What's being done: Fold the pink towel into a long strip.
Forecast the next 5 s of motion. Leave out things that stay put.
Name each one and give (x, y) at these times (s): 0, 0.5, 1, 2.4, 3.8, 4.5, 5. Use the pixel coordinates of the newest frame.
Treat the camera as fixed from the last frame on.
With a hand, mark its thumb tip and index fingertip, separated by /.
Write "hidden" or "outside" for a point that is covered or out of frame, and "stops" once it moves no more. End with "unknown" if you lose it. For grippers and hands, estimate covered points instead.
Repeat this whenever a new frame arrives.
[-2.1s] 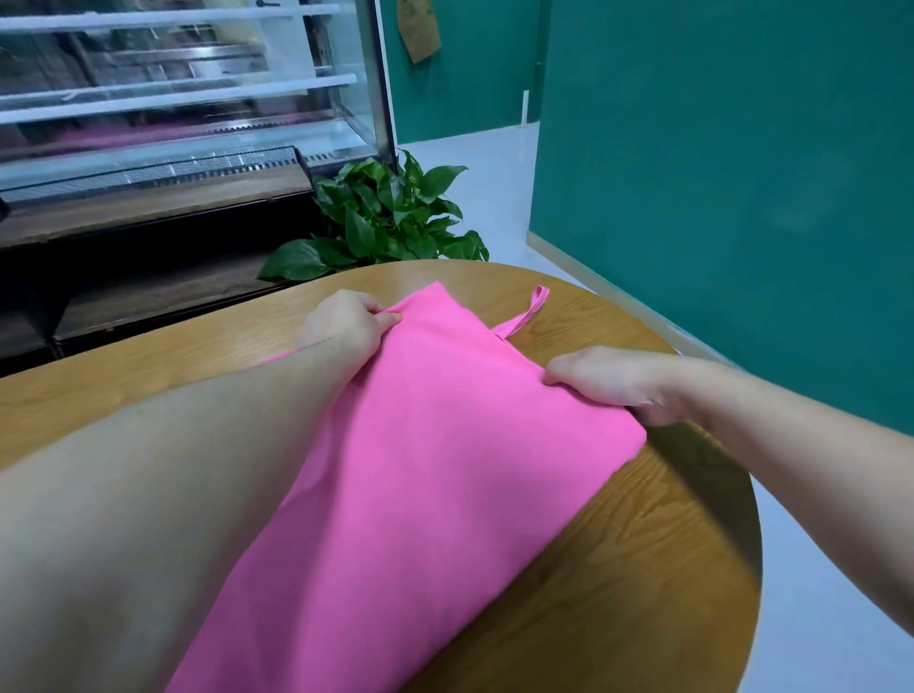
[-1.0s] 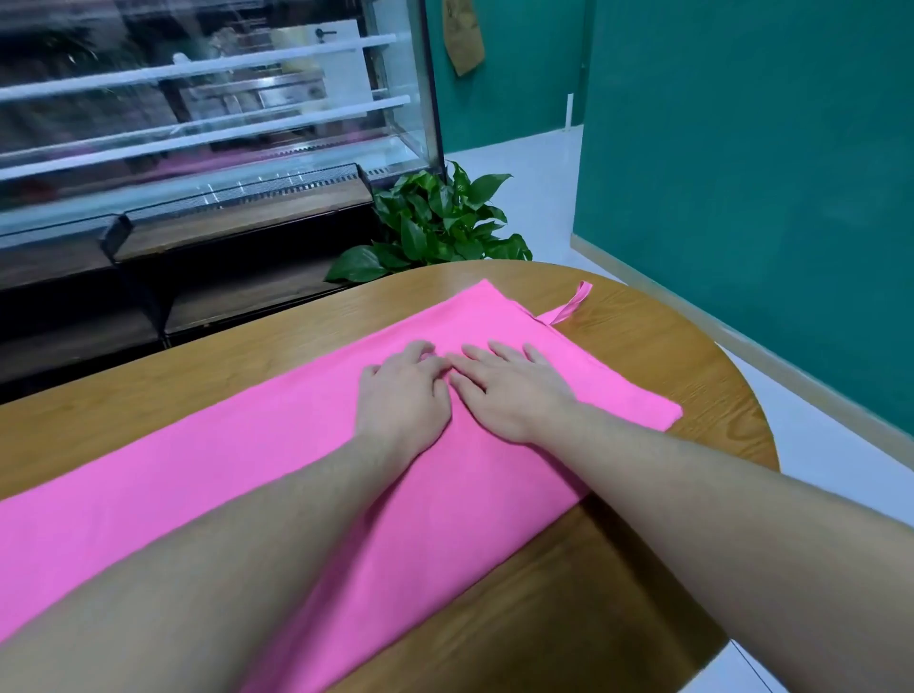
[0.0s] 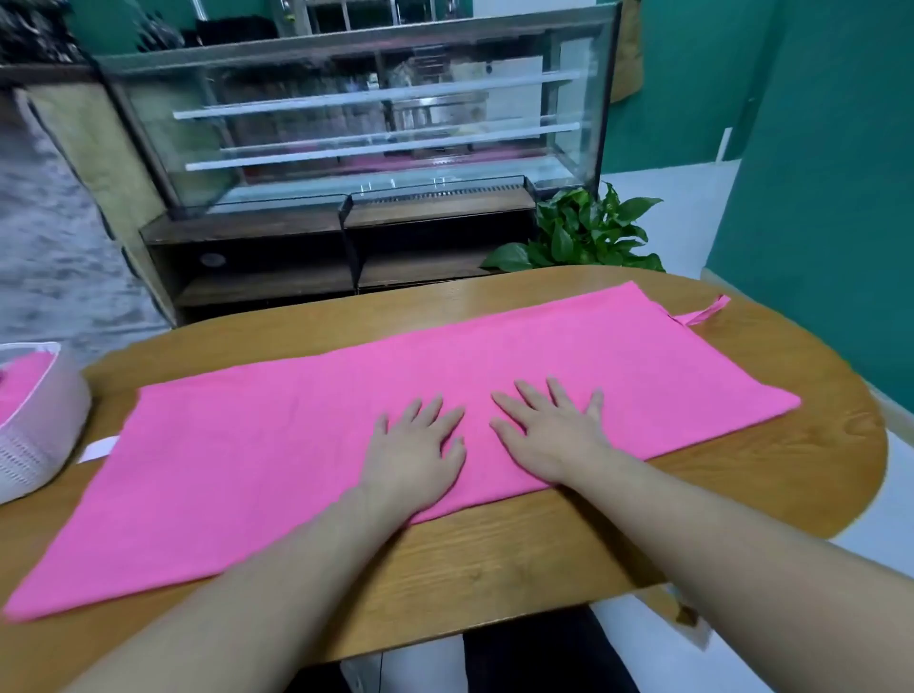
pink towel with hanging loop: (407, 407) (407, 407) (407, 407) (413, 429) (396, 383) (422, 388) (426, 369)
left hand: (460, 435)/(460, 401) (469, 476)/(462, 436) (417, 521)/(401, 467) (298, 521)/(325, 485) (240, 370)/(243, 374) (218, 412)/(218, 402) (173, 425)/(161, 399)
right hand: (495, 415)/(495, 387) (455, 459)/(443, 416) (504, 495)/(491, 455) (486, 497)/(445, 463) (438, 343)/(435, 341) (400, 365)/(393, 349) (293, 372)/(306, 371)

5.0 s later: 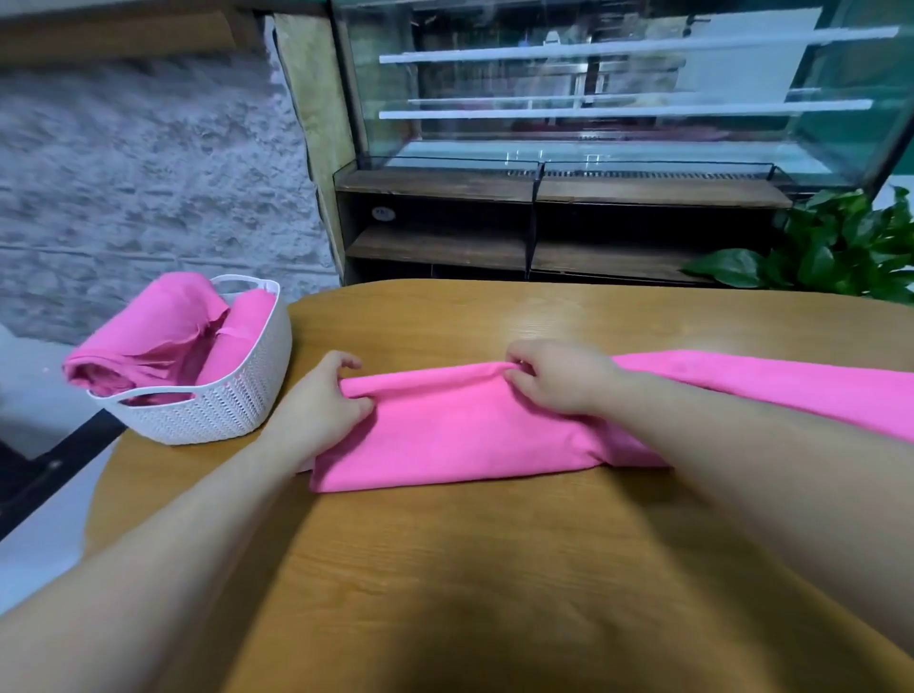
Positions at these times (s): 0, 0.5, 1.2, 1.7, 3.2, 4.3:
pink towel with hanging loop: (657, 400) (636, 402) (628, 420) (628, 419) (637, 414) (646, 410)
left hand: (373, 401)/(365, 369) (329, 402)/(329, 364) (298, 415)/(312, 382) (359, 418)/(354, 392) (454, 410)/(440, 375) (609, 388)/(604, 411)
right hand: (505, 370)/(513, 370) (486, 367)/(505, 371) (495, 380)/(521, 385) (500, 373)/(498, 362) (595, 372)/(611, 376) (819, 349)/(833, 357)

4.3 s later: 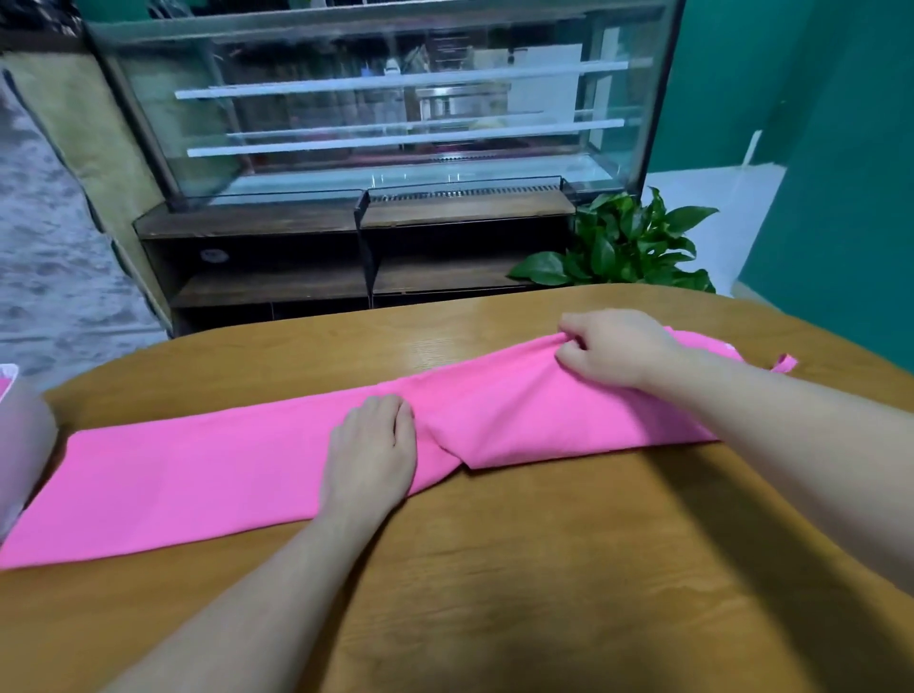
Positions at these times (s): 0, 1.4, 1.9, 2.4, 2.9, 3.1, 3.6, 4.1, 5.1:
pink towel with hanging loop: (436, 424) (435, 420) (439, 417) (442, 413) (447, 431) (444, 430) (442, 428) (446, 436) (435, 445)
left hand: (400, 410)/(401, 433) (595, 364)/(578, 375) (586, 367)/(580, 377) (579, 377)/(569, 379) (607, 412)/(603, 392) (613, 415)/(602, 386) (588, 374)/(578, 358) (569, 377)/(546, 388) (484, 373)/(480, 373)
right hand: (565, 341)/(576, 346) (736, 396)/(716, 401) (731, 381)/(709, 355) (725, 380)/(711, 379) (764, 370)/(751, 364) (777, 356)/(765, 354) (747, 376)/(743, 338) (760, 372)/(728, 363) (613, 393)/(615, 367)

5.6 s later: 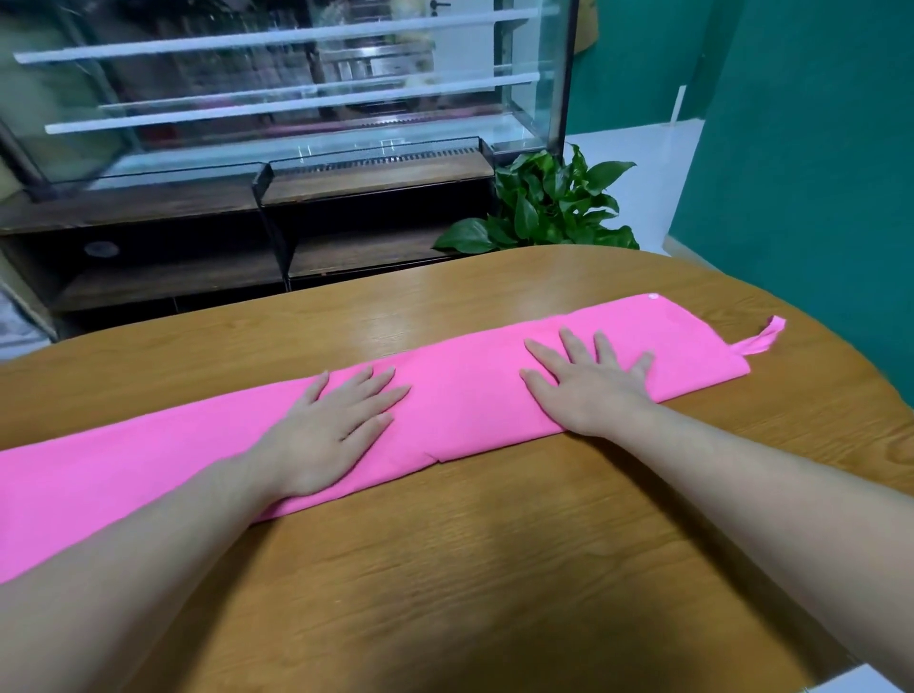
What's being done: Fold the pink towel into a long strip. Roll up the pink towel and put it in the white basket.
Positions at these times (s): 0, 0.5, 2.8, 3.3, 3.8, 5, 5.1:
pink towel with hanging loop: (357, 433) (361, 427) (319, 456) (242, 466) (236, 407) (212, 394) (206, 395)
left hand: (384, 414)/(412, 386) (408, 456)/(413, 384) unknown
right hand: (525, 367)/(529, 335) (479, 365)/(479, 324) (347, 427)/(325, 395) (277, 408)/(257, 389) (274, 399)/(271, 367) (246, 486)/(209, 436) (236, 517)/(199, 461)

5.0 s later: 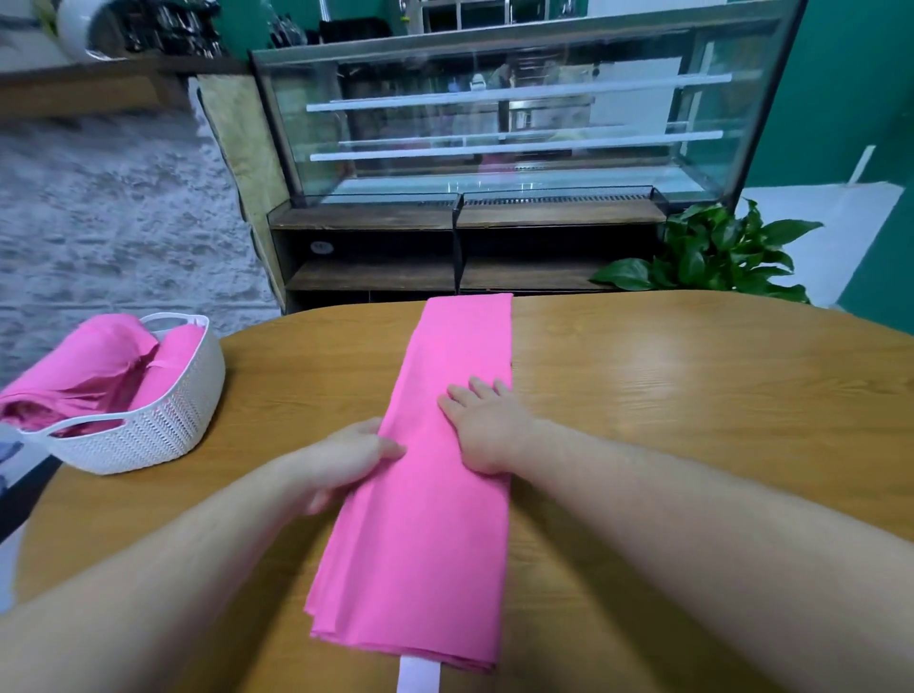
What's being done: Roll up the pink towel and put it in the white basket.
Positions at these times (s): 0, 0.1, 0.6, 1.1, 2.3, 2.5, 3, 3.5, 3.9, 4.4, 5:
pink towel with hanging loop: (460, 357) (461, 356) (491, 363) (496, 382) (509, 421) (513, 421) (511, 434) (510, 442) (516, 446) (518, 450) (520, 458)
left hand: (403, 451)/(418, 443) (400, 454)/(418, 447) (478, 452)/(488, 453) (458, 557)/(449, 474) (540, 691)/(547, 635) (525, 649)/(521, 631) (520, 606)/(516, 619) (491, 612)/(511, 614) (515, 672)/(511, 655) (534, 624)/(535, 601) (521, 610)/(522, 617)
right hand: (468, 432)/(441, 390) (465, 452)/(438, 405) (500, 519)/(486, 467) (508, 543)/(484, 499) (597, 637)/(600, 630) (603, 649)/(607, 638) (588, 642)/(576, 633) (591, 673)/(599, 666) (594, 646)/(562, 616) (601, 628)/(567, 615) (567, 638)/(567, 612)

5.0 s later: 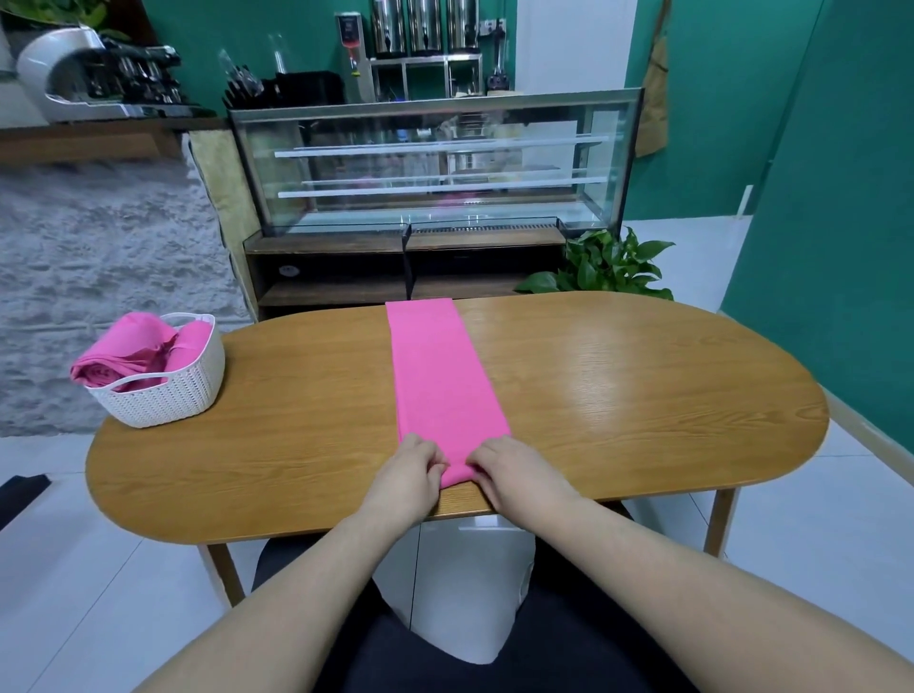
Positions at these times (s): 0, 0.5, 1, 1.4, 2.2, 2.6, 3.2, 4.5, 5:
left hand: (444, 463)/(445, 468) (451, 473)/(446, 475) (440, 460)/(434, 469) (444, 488)/(429, 490) (439, 466)/(431, 473) (433, 474)/(434, 456) (426, 463)/(431, 459) (419, 475)/(431, 460) (418, 467)/(428, 456)
right hand: (469, 468)/(471, 462) (473, 468)/(465, 462) (461, 480)/(471, 477) (463, 465)/(470, 471) (455, 466)/(467, 469) (453, 457)/(458, 459) (455, 469)/(465, 469) (447, 471)/(455, 467) (442, 471)/(450, 464)

